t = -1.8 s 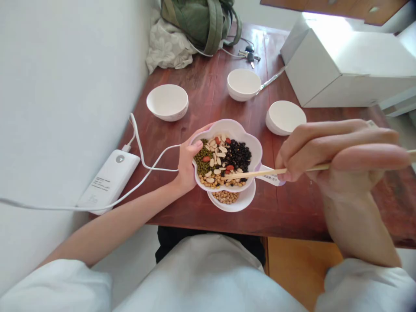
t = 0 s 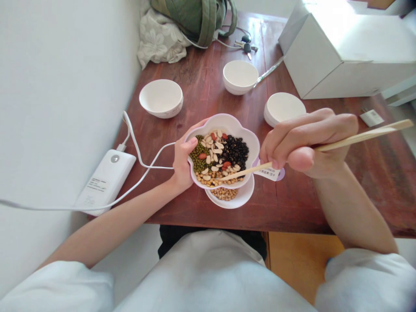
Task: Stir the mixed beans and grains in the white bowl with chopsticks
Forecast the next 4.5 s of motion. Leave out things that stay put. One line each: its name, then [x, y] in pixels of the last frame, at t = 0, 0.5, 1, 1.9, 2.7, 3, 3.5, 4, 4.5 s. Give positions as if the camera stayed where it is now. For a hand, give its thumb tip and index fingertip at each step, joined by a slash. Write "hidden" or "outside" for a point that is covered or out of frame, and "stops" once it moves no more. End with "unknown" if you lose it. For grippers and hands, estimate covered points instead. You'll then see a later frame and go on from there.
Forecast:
wooden chopsticks: [313, 151] [316, 152] [328, 153] [336, 154] [323, 148] [315, 148] [315, 152] [302, 155] [298, 155]
left hand: [196, 138]/[208, 141] [194, 137]/[200, 142] [194, 137]/[198, 141] [190, 137]/[197, 144] [199, 138]/[208, 131] [199, 137]/[209, 125] [200, 138]/[211, 137] [198, 137]/[211, 123] [195, 137]/[209, 121]
right hand: [292, 177]/[280, 174] [298, 174]/[283, 172] [314, 179]/[291, 175] [340, 186]/[298, 178] [343, 140]/[281, 164] [336, 146]/[272, 168] [337, 147]/[275, 172] [292, 173]/[266, 175] [294, 179]/[267, 173]

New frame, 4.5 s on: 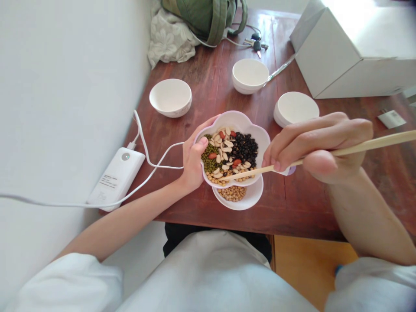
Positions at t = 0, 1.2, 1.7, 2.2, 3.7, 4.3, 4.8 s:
wooden chopsticks: [318, 157] [324, 150] [319, 155] [318, 163] [318, 167] [319, 162] [318, 156]
right hand: [317, 183]/[281, 175] [303, 171]/[287, 171] [300, 173]/[283, 170] [284, 196]/[277, 183] [283, 194]/[276, 180] [285, 189]/[277, 181] [296, 185]/[283, 179]

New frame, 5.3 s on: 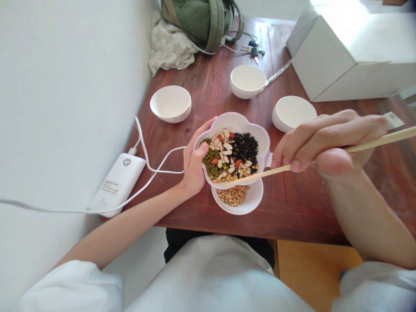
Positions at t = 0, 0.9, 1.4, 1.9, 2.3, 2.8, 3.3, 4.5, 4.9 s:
wooden chopsticks: [317, 159] [313, 160] [311, 164] [310, 159] [321, 154] [313, 157] [320, 156] [317, 159] [307, 160]
left hand: [208, 143]/[215, 122] [203, 142]/[211, 120] [201, 141]/[210, 120] [201, 142]/[210, 121] [200, 143]/[208, 121] [202, 141]/[211, 119] [199, 142]/[208, 120] [201, 142]/[209, 120] [202, 142]/[211, 121]
right hand: [325, 179]/[296, 175] [286, 187]/[282, 177] [292, 197]/[282, 181] [306, 191]/[288, 176] [321, 177]/[299, 173] [304, 192]/[290, 176] [304, 186]/[289, 173] [308, 189]/[292, 177] [298, 192]/[283, 177]

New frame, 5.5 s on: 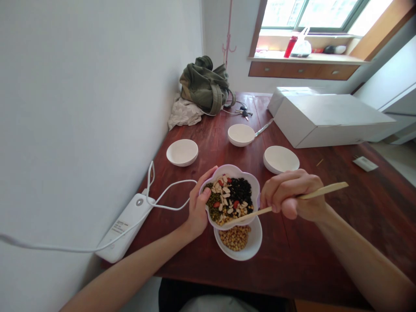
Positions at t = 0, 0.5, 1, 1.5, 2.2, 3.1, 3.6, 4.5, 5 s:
wooden chopsticks: [286, 205] [283, 207] [287, 206] [281, 206] [279, 206] [279, 206] [289, 201] [286, 202] [298, 201]
right hand: [284, 223]/[278, 218] [277, 233]/[271, 220] [290, 228]/[280, 220] [277, 232]/[270, 218] [278, 229]/[270, 218] [275, 229]/[268, 219] [287, 220]/[280, 214] [286, 222]/[278, 214] [295, 218]/[287, 213]

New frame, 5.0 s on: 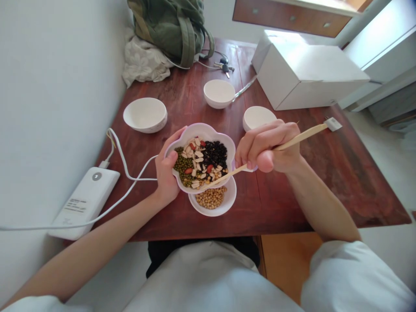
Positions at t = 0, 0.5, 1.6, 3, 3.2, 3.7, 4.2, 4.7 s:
wooden chopsticks: [266, 156] [270, 160] [269, 163] [288, 154] [289, 153] [279, 155] stops
right hand: [261, 174]/[255, 171] [267, 183]/[257, 176] [269, 186]/[256, 177] [275, 179]/[265, 175] [271, 180]/[266, 176] [260, 181]/[258, 176] [264, 179]/[256, 174] [265, 181]/[257, 174]

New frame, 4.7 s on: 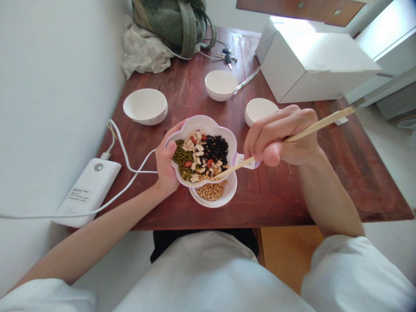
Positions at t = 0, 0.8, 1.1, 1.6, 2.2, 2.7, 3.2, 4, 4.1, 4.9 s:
right hand: [267, 169]/[258, 165] [268, 167]/[259, 162] [270, 168]/[262, 162] [270, 164]/[262, 161] [272, 162]/[264, 160] [263, 162]/[257, 160] [265, 160]/[259, 160] [270, 150]/[262, 157] [268, 151]/[261, 157] [269, 167]/[259, 166]

